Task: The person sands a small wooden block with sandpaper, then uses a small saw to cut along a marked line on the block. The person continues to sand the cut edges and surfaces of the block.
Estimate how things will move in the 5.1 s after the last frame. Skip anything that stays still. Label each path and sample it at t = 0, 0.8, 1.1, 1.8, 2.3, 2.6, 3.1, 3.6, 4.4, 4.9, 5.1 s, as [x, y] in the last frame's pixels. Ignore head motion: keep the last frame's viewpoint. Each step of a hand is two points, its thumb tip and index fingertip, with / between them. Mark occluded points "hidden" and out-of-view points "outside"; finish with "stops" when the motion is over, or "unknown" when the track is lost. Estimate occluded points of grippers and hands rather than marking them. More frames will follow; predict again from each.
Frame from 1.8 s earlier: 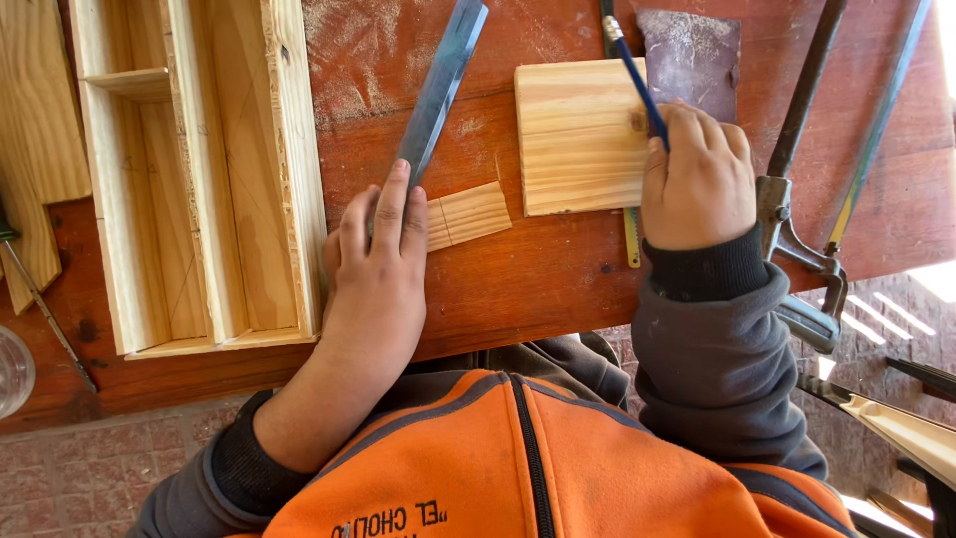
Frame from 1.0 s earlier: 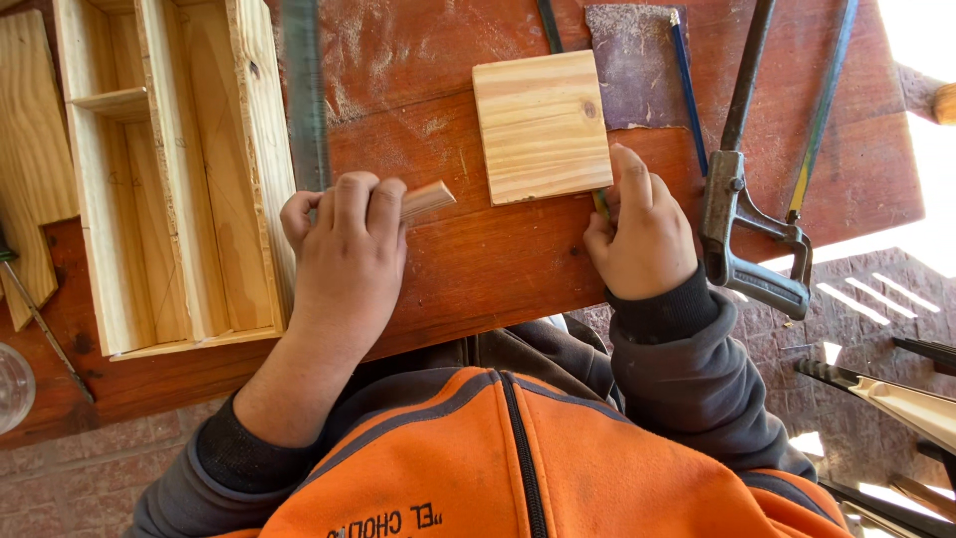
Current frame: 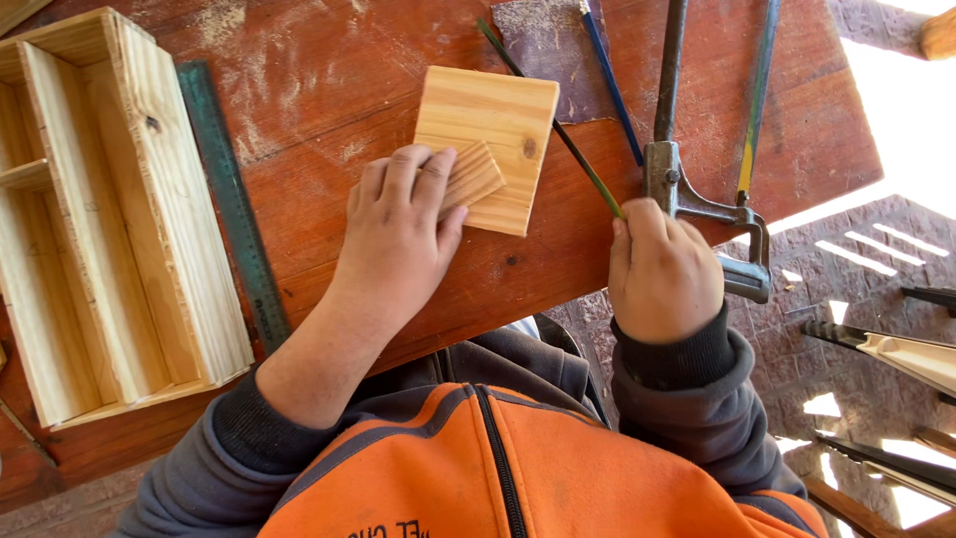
narrow wooden strip: [456, 184] [393, 225] [410, 204] [411, 198] [415, 200] [408, 194] [396, 215] [401, 243] [324, 279] [457, 163] [500, 125]
square wooden board: [484, 139] [404, 148] [396, 140] stops
green and yellow loose hacksaw blade: [563, 134] [396, 103] [423, 108] [404, 123] [417, 140] [421, 147] [439, 57] stops
purple sandpaper sheet: [556, 60] [556, 60] [556, 60] [556, 60] [556, 60] [556, 60] [556, 60] [531, 61] [354, 160] [348, 147] [395, 187]
blue pencil: [612, 85] [612, 85] [612, 85] [612, 85] [612, 85] [612, 85] [612, 85] [534, 92] [543, 144] stops
left hand: [459, 215]/[449, 154] [406, 248]/[392, 198] [423, 232]/[409, 165] [428, 219]/[412, 171] [429, 218]/[411, 173] [427, 215]/[403, 166] [424, 230]/[396, 163] [442, 261]/[410, 181] [287, 251]/[338, 215] [376, 233]/[368, 185] [408, 253]/[404, 206]
right hand: [618, 225]/[625, 226] [478, 183]/[480, 179] [505, 242]/[475, 185] [502, 256]/[466, 207] [507, 265]/[471, 219] [512, 259]/[477, 208] [541, 143]/[528, 89] [518, 115]/[514, 109] [391, 244]/[373, 212] [507, 164]/[506, 152] [535, 102]/[522, 91]

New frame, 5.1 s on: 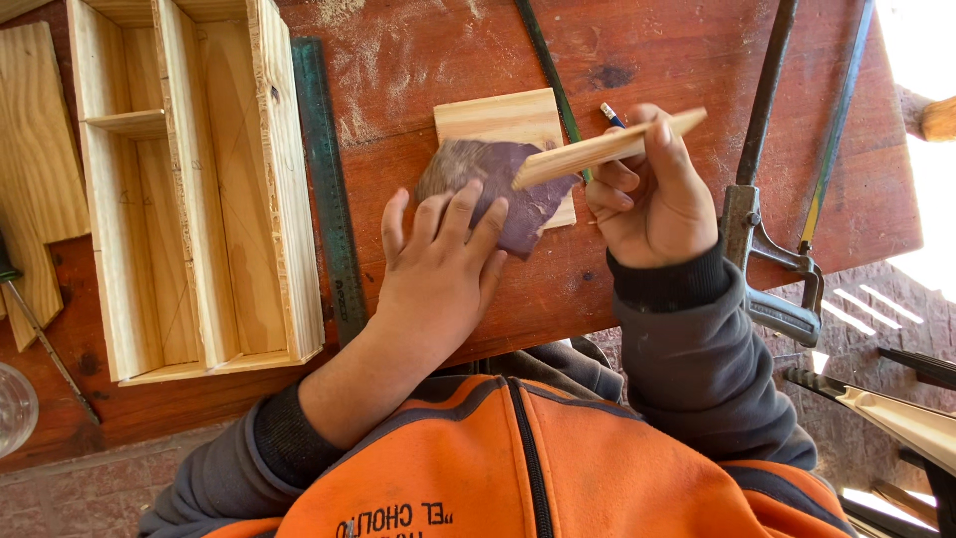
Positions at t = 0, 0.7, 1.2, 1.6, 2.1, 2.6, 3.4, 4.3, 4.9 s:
narrow wooden strip: [609, 146] [564, 142] [544, 152] [545, 159] [552, 142] [577, 120] [546, 148] stops
purple sandpaper sheet: [497, 190] [494, 176] [487, 172] [488, 170] [490, 170] [494, 173] [491, 168] stops
left hand: [498, 255]/[501, 209] [512, 226]/[492, 152] [520, 227]/[487, 145] stops
right hand: [658, 131]/[641, 119] [522, 169]/[547, 184] [511, 184]/[524, 184] [512, 184]/[522, 189] [511, 178]/[554, 194] [539, 165]/[554, 175] [512, 178]/[542, 194] [506, 181]/[529, 192] [508, 177]/[519, 177]

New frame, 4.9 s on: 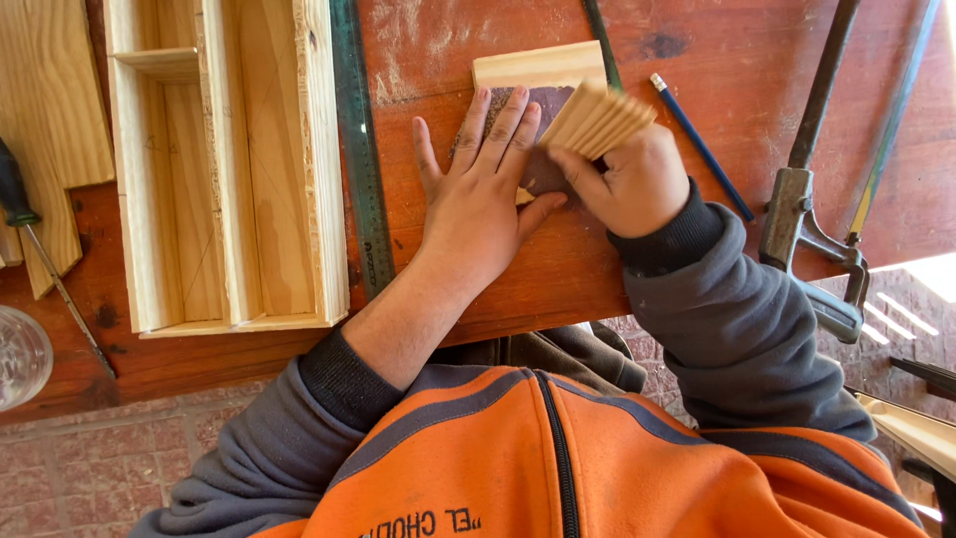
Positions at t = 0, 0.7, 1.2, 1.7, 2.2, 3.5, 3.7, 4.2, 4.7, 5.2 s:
narrow wooden strip: [593, 124] [693, 91] [699, 151] [646, 156] [533, 187] [507, 214] [513, 212] [515, 189] stops
square wooden board: [541, 99] [541, 99] [541, 99] [544, 117] [485, 167] [495, 162] stops
green and yellow loose hacksaw blade: [599, 24] [599, 24] [599, 24] [599, 24] [599, 24] [586, 68] [574, 76] [508, 123] [496, 115] [500, 118]
purple sandpaper sheet: [532, 138] [543, 166] [675, 7] [670, 93] stops
left hand: [565, 198]/[533, 108] [543, 235]/[556, 143] [628, 57]/outside [576, 200]/[554, 118] [516, 257]/[491, 160] [491, 213]/[508, 192] [492, 205]/[496, 178] [523, 220]/[508, 179] [525, 220]/[506, 168] [525, 221]/[506, 169]
right hand: [555, 149]/[566, 150] [681, 111]/[641, 124] [669, 173]/[665, 195] [643, 184]/[629, 163] [533, 221]/[536, 203] [631, 156]/[645, 148] [626, 174]/[630, 182] [574, 263]/[553, 201] [576, 276]/[552, 218] [580, 275]/[553, 216]

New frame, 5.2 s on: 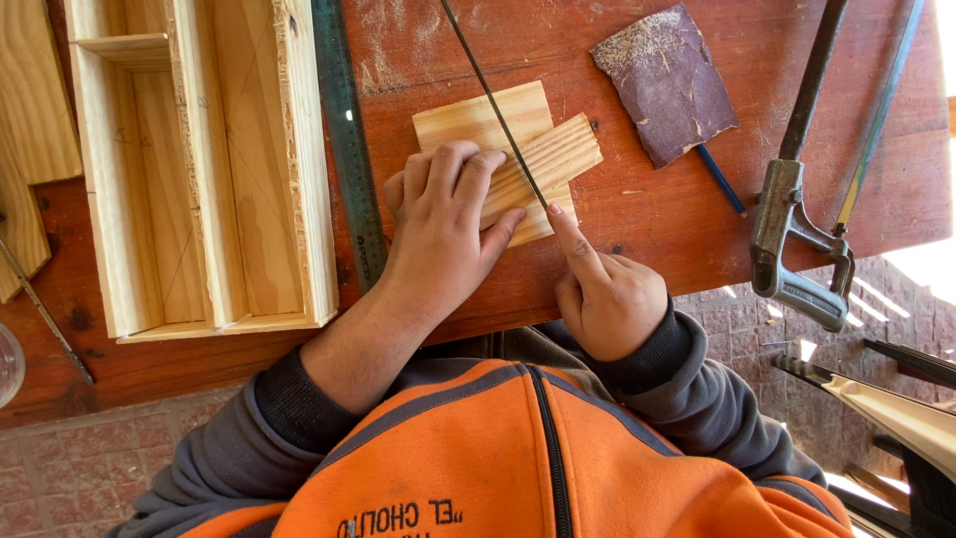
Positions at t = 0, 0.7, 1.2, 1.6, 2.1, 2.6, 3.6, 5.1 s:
narrow wooden strip: [511, 179] [508, 181] [508, 180] [507, 181] [508, 181] [506, 181] [547, 173] [510, 183]
green and yellow loose hacksaw blade: [494, 108] [492, 110] [490, 109] [491, 112] [493, 116] [489, 117] [478, 177] [543, 212]
left hand: [520, 215]/[500, 161] [518, 212]/[501, 159] [518, 212]/[503, 161] [519, 211]/[499, 162] [518, 215]/[501, 164] [517, 214]/[500, 163] [550, 218]/[576, 202] [512, 215]/[494, 165]
right hand: [575, 269]/[549, 209] [577, 271]/[550, 213] [570, 263]/[541, 204] [574, 267]/[548, 210] [572, 267]/[544, 211] [573, 268]/[544, 212] [673, 268]/[584, 212] [575, 279]/[547, 213]

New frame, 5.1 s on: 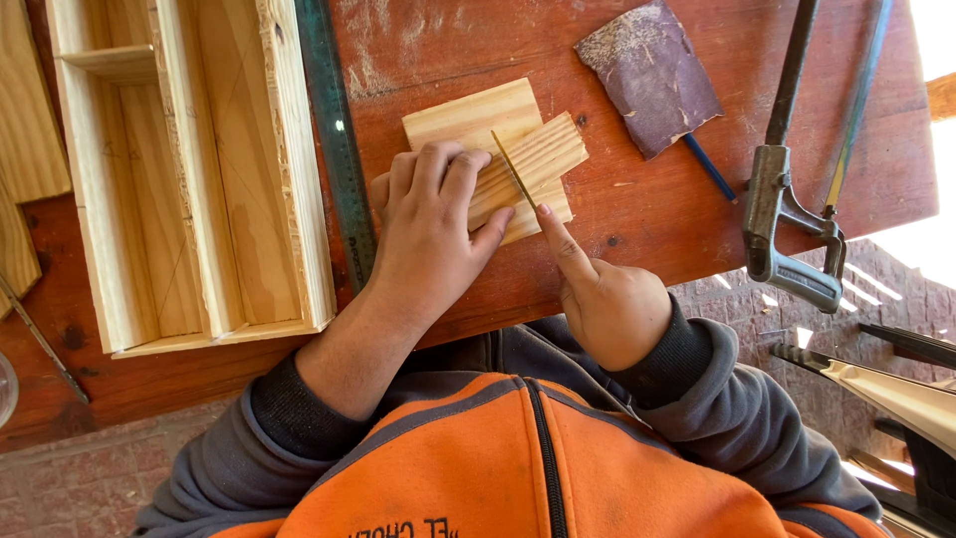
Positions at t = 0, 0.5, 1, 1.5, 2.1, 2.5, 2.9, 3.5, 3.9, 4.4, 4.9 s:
green and yellow loose hacksaw blade: [535, 208] [536, 210] [535, 205] [533, 206] [533, 203] [532, 196] [528, 187] [521, 180] [527, 186] [542, 224] [581, 228]
right hand: [570, 274]/[538, 209] [566, 275]/[535, 207] [567, 264]/[536, 206] [566, 267]/[534, 207] [565, 271]/[543, 207] [566, 255]/[541, 197] [564, 253]/[539, 190] [555, 235]/[531, 177] [567, 258]/[538, 187] [578, 293]/[556, 231] [593, 251]/[579, 185]

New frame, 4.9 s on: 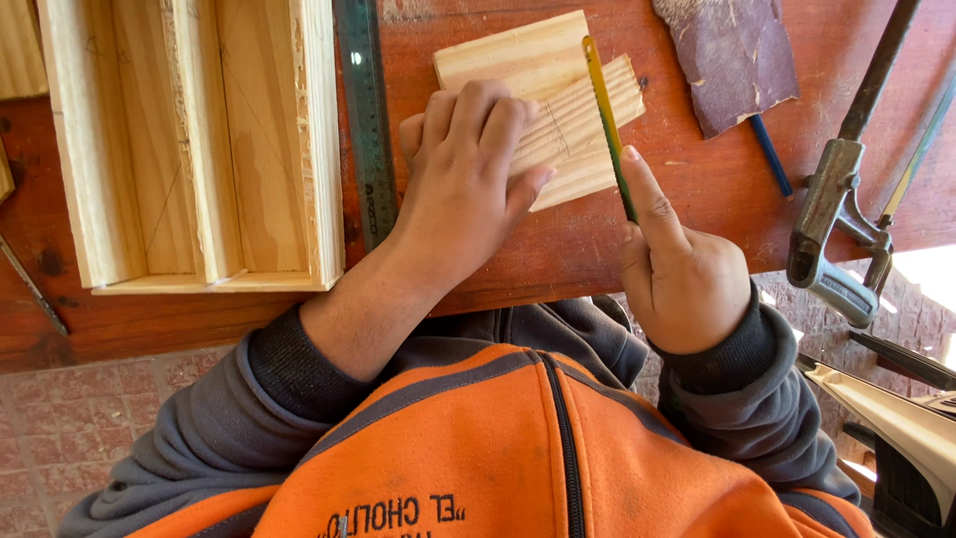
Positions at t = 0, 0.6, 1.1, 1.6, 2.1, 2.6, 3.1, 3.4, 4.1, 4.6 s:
green and yellow loose hacksaw blade: [627, 206] [625, 207] [573, 157] [563, 142] [567, 150] [574, 167] [568, 154] [572, 165] [567, 153] [569, 155]
right hand: [635, 234]/[635, 157] [627, 226]/[638, 185] [597, 229]/[584, 152] [587, 218]/[574, 141] [600, 230]/[579, 154] [604, 237]/[586, 167] [595, 235]/[580, 154] [600, 237]/[582, 166] [594, 232]/[579, 157] [602, 233]/[581, 155]

